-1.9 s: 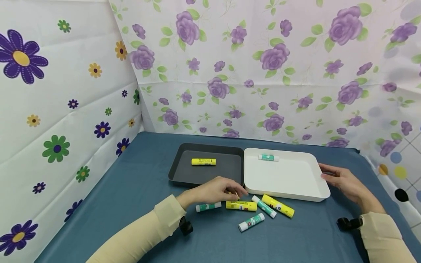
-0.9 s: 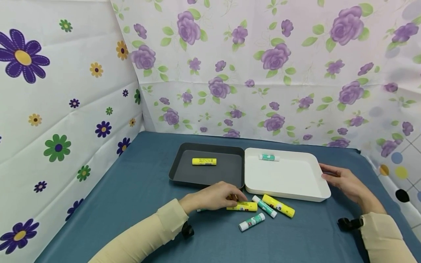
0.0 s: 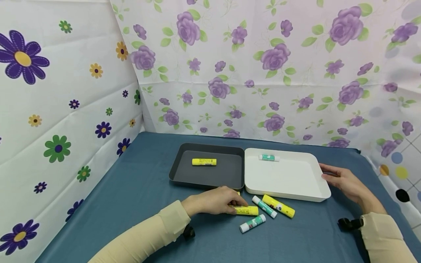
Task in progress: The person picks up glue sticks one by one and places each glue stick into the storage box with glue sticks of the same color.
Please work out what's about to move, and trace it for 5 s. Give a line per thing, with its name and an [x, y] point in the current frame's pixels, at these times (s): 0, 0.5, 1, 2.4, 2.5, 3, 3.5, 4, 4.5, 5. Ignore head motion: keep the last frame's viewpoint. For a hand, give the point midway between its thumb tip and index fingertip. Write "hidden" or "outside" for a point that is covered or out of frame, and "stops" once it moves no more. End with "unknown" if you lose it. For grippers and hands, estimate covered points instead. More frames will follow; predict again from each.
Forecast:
yellow glue stick: [243, 210] [243, 210] [243, 207] [229, 169] [228, 167] [220, 154] [217, 148] [213, 146] [208, 147] [206, 151]
left hand: [240, 208] [240, 207] [239, 203] [225, 167] [224, 164] [216, 153] [213, 146] [209, 144] [205, 146] [204, 148]

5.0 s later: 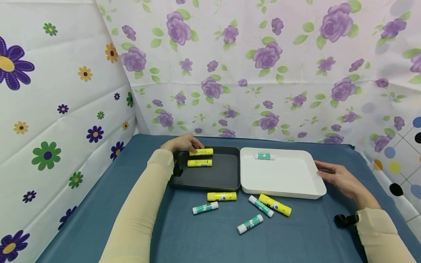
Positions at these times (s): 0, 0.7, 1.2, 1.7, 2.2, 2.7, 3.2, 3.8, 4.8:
left hand: [199, 149] [197, 154] [197, 154] [197, 152] [198, 151] [201, 148] [206, 152] [216, 164] [232, 190]

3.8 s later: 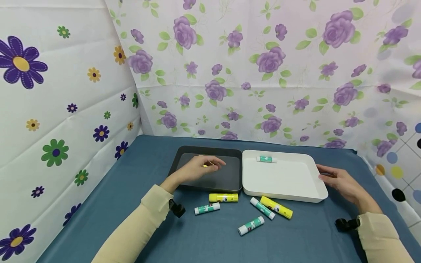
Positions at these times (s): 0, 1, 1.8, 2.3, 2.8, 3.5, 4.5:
green and white glue stick: [251, 226] [251, 226] [251, 226] [251, 226] [251, 224] [247, 224] [251, 214]
left hand: [219, 165] [234, 191] [245, 202] [250, 217] [249, 222] [246, 220] [247, 211]

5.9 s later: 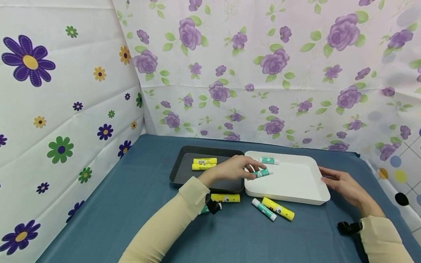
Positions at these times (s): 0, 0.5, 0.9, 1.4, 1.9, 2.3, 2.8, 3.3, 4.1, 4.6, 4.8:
green and white glue stick: [262, 173] [270, 164] [273, 160] [275, 156] [277, 159] [275, 161] [271, 163] stops
left hand: [257, 172] [266, 163] [268, 159] [270, 156] [272, 158] [271, 160] [268, 162] [267, 163] [266, 162] [268, 157] [268, 156]

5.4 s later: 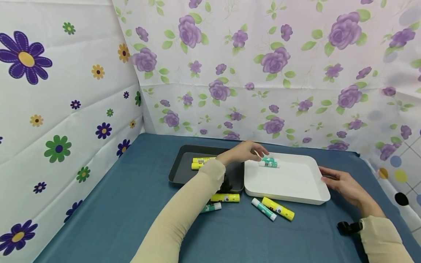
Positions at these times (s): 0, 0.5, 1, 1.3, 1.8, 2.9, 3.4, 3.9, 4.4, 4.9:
green and white glue stick: [210, 207] [210, 207] [210, 207] [210, 207] [210, 207] [210, 207] [218, 208] [218, 208] [227, 205] [245, 192]
left hand: [261, 156] [253, 159] [241, 165] [233, 170] [220, 180] [213, 205] [214, 207] [214, 208] [221, 204] [238, 190]

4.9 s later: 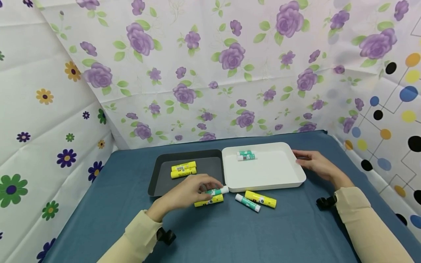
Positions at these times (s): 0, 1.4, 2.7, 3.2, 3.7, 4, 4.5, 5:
green and white glue stick: [216, 192] [244, 158] [251, 155] [254, 153] [255, 156] [254, 157] [254, 160] [254, 161]
left hand: [216, 191] [239, 157] [247, 154] [250, 153] [252, 156] [250, 157] stops

